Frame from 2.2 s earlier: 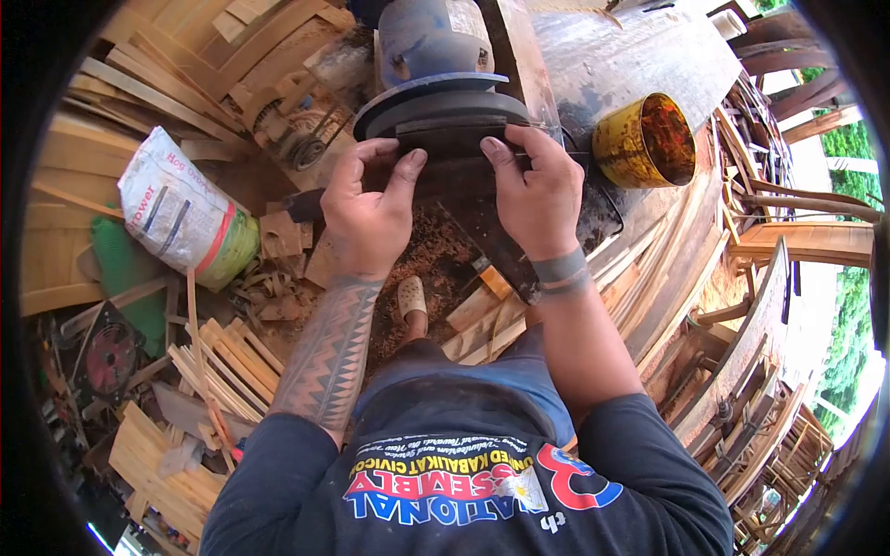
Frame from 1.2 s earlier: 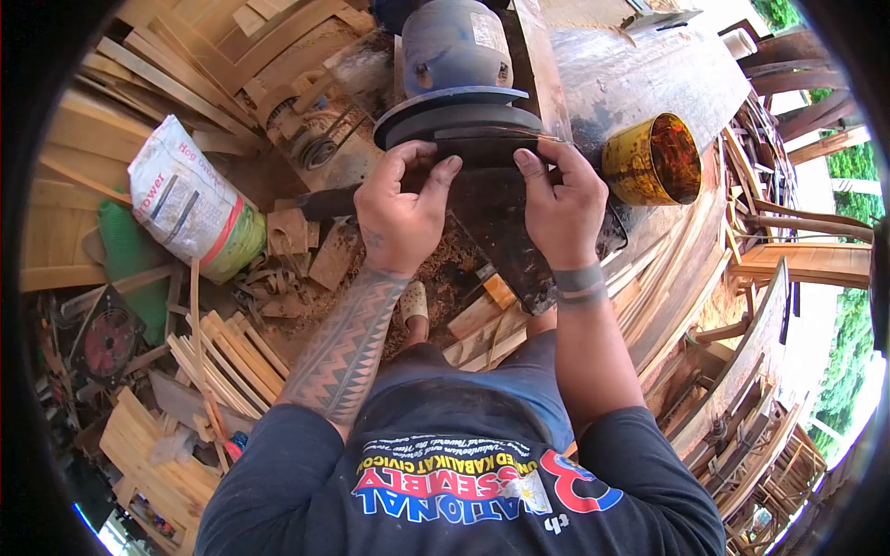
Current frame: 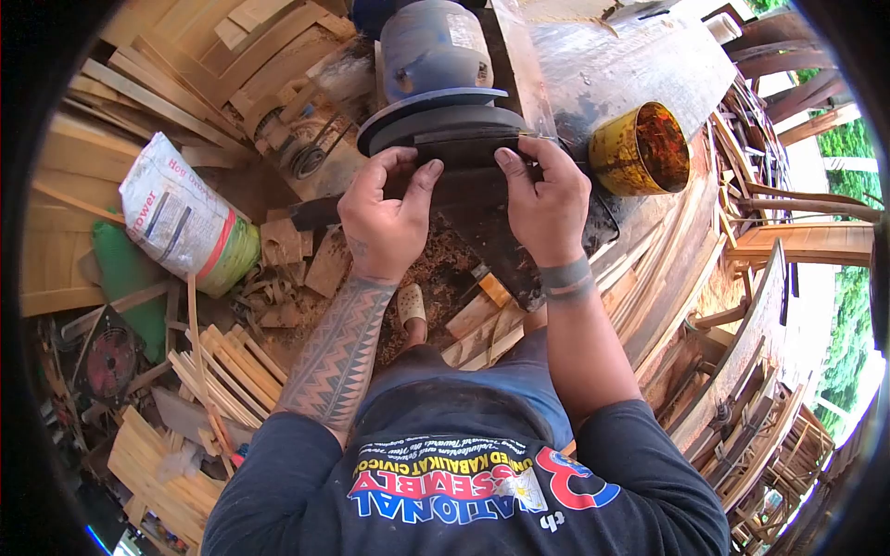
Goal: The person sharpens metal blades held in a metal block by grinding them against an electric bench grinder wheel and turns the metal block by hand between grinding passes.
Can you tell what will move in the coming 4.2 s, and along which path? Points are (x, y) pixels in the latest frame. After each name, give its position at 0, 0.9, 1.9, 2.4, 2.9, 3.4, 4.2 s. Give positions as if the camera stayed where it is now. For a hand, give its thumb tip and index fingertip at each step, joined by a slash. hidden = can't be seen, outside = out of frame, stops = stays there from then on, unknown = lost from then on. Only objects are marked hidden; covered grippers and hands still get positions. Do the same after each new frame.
metal blade holder block with blades: (467, 149) (527, 144) (618, 272) (624, 296) (620, 305) (601, 311) (441, 176)
left hand: (434, 164)/(410, 154) (496, 158)/(471, 148) (557, 299)/(566, 291) (580, 341)/(600, 330) (574, 351)/(577, 335) (555, 365)/(560, 356) (403, 196)/(385, 184)
right hand: (503, 152)/(519, 144) (562, 150)/(572, 145) (644, 268)/(666, 251) (643, 285)/(657, 257) (643, 292)/(656, 264) (623, 296)/(633, 262) (479, 186)/(500, 179)

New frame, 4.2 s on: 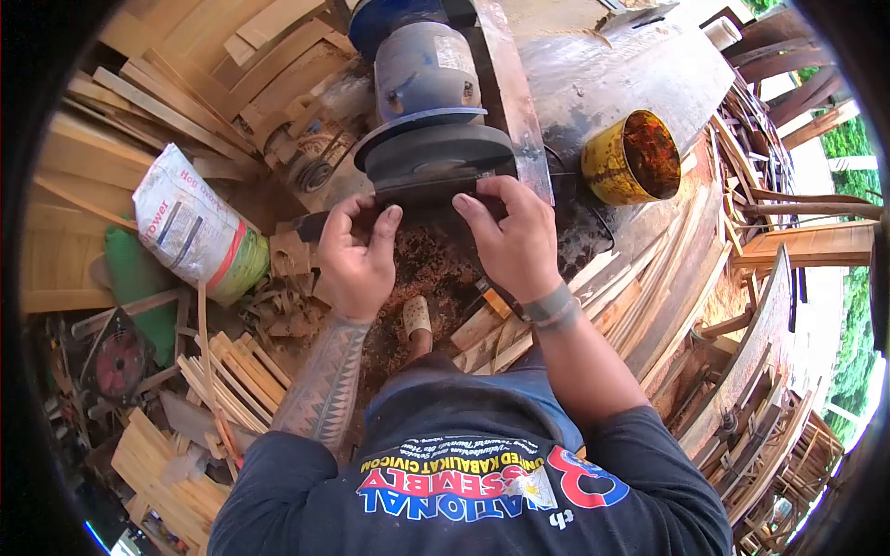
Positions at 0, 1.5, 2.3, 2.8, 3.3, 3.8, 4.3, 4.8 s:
metal blade holder block with blades: (427, 190) (449, 161) (438, 164) (469, 159) (493, 159) (516, 157) (566, 218) (615, 340)
left hand: (393, 209)/(378, 198) (419, 179)/(396, 175) (407, 180)/(385, 173) (438, 176)/(416, 171) (463, 173)/(441, 169) (485, 171)/(462, 163) (557, 257)/(545, 241) (574, 407)/(591, 400)
right hand: (462, 199)/(482, 192) (484, 169)/(500, 162) (472, 169)/(491, 160) (503, 166)/(519, 157) (527, 166)/(540, 159) (548, 166)/(558, 161) (590, 217)/(595, 199) (632, 316)/(635, 280)

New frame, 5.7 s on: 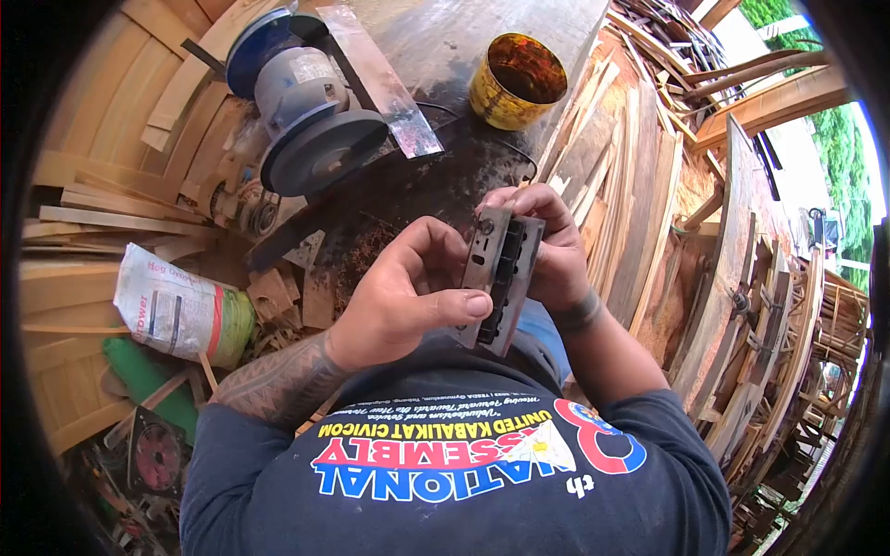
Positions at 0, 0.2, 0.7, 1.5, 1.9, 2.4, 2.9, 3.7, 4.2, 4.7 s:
metal blade holder block with blades: (498, 279) (490, 281) (495, 292) (475, 302) (470, 322) (473, 313) (491, 326) (458, 313) (460, 321) (457, 322)
left hand: (484, 302)/(463, 255) (486, 311)/(459, 258) (489, 322)/(463, 269) (471, 318)/(442, 281) (465, 335)/(436, 304) (445, 335)/(429, 289) (449, 355)/(487, 346) (440, 324)/(468, 300) (440, 339)/(472, 308) (440, 340)/(464, 307)
right hand: (528, 250)/(514, 207) (518, 256)/(504, 217) (518, 261)/(500, 222) (497, 293)/(478, 257) (484, 315)/(465, 283) (488, 269)/(465, 236) (489, 269)/(462, 245) (462, 256)/(440, 232) stops

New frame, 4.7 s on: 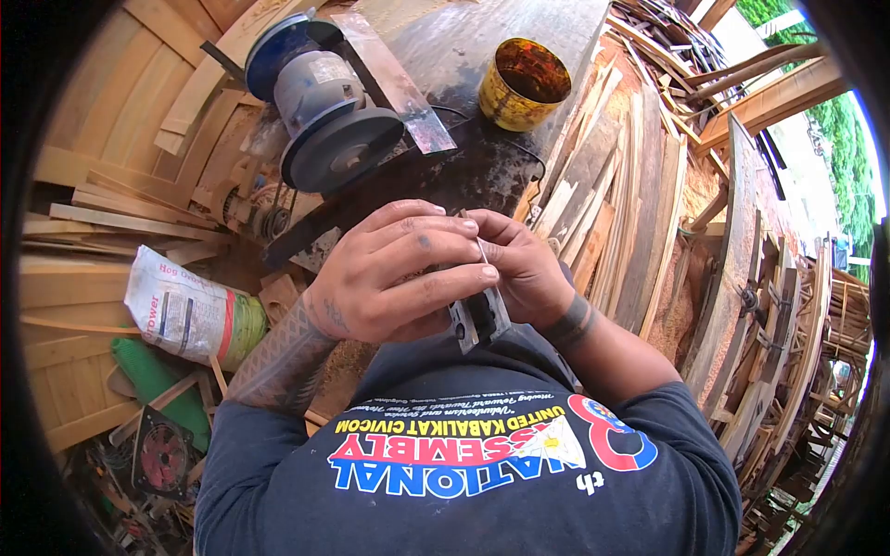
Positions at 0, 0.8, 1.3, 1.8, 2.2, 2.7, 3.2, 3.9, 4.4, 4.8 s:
metal blade holder block with blades: (476, 295) (455, 323) (475, 311) (476, 316) (469, 308) (466, 311) (458, 225) (470, 221) (468, 213) (477, 221)
left hand: (459, 311)/(484, 272) (453, 346)/(488, 300) (457, 335)/(516, 320) (462, 339)/(520, 320) (461, 330)/(509, 323) (468, 350)/(507, 337) (453, 269)/(439, 219) (458, 265)/(438, 234) (457, 272)/(408, 207) (462, 265)/(423, 207)
right hand: (475, 236)/(456, 216) (462, 255)/(442, 232) (476, 258)/(459, 237) (489, 256)/(466, 232) (482, 251)/(470, 233) (483, 251)/(472, 238) (507, 202)/(505, 192) (514, 295)/(517, 268) (513, 299)/(525, 285) (514, 298)/(524, 284)

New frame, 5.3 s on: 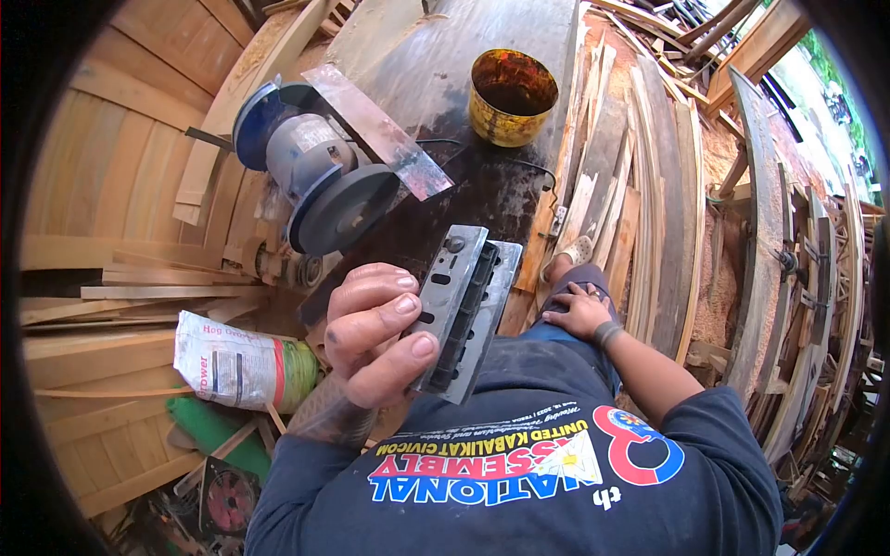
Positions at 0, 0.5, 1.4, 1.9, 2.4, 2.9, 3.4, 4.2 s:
metal blade holder block with blades: (463, 313) (471, 319) (479, 333) (477, 326) (460, 322) (454, 322) (451, 325) (485, 348)
left hand: (459, 347)/(432, 340) (468, 359)/(453, 362) (483, 384)/(447, 334) (473, 388)/(436, 314) (462, 344)/(426, 317) (470, 352)/(431, 310) (464, 334)/(432, 301) (483, 396)/(446, 343)

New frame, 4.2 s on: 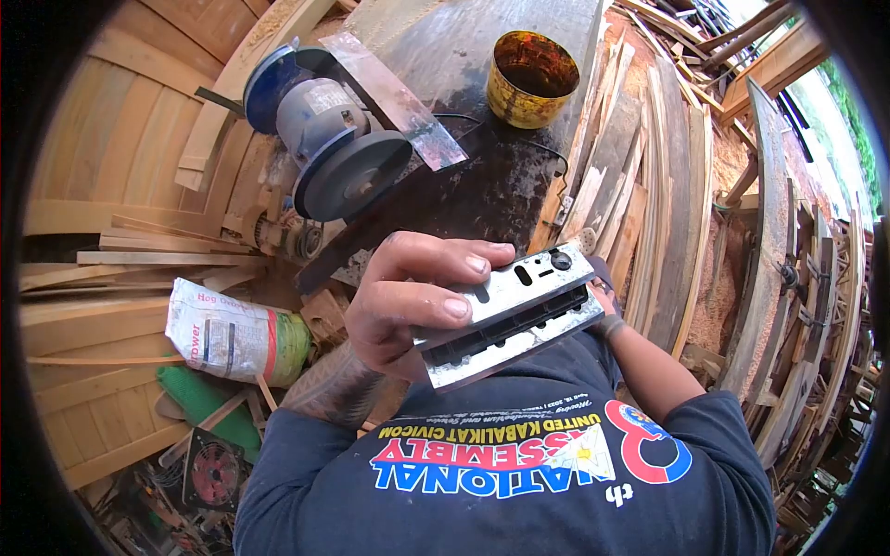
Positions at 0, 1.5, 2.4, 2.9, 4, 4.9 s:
metal blade holder block with blades: (506, 314) hidden hidden hidden (470, 259) (357, 184)
left hand: (498, 368)/(467, 303) (521, 54)/(519, 38) (535, 38)/(537, 21) (528, 36)/(536, 20) (457, 271)/(424, 247) (344, 209)/(340, 213)
right hand: (553, 306)/(561, 290) (584, 318)/(590, 303) (591, 323)/(596, 309) (584, 325)/(589, 310) (490, 268)/(496, 246) (383, 172)/(396, 159)

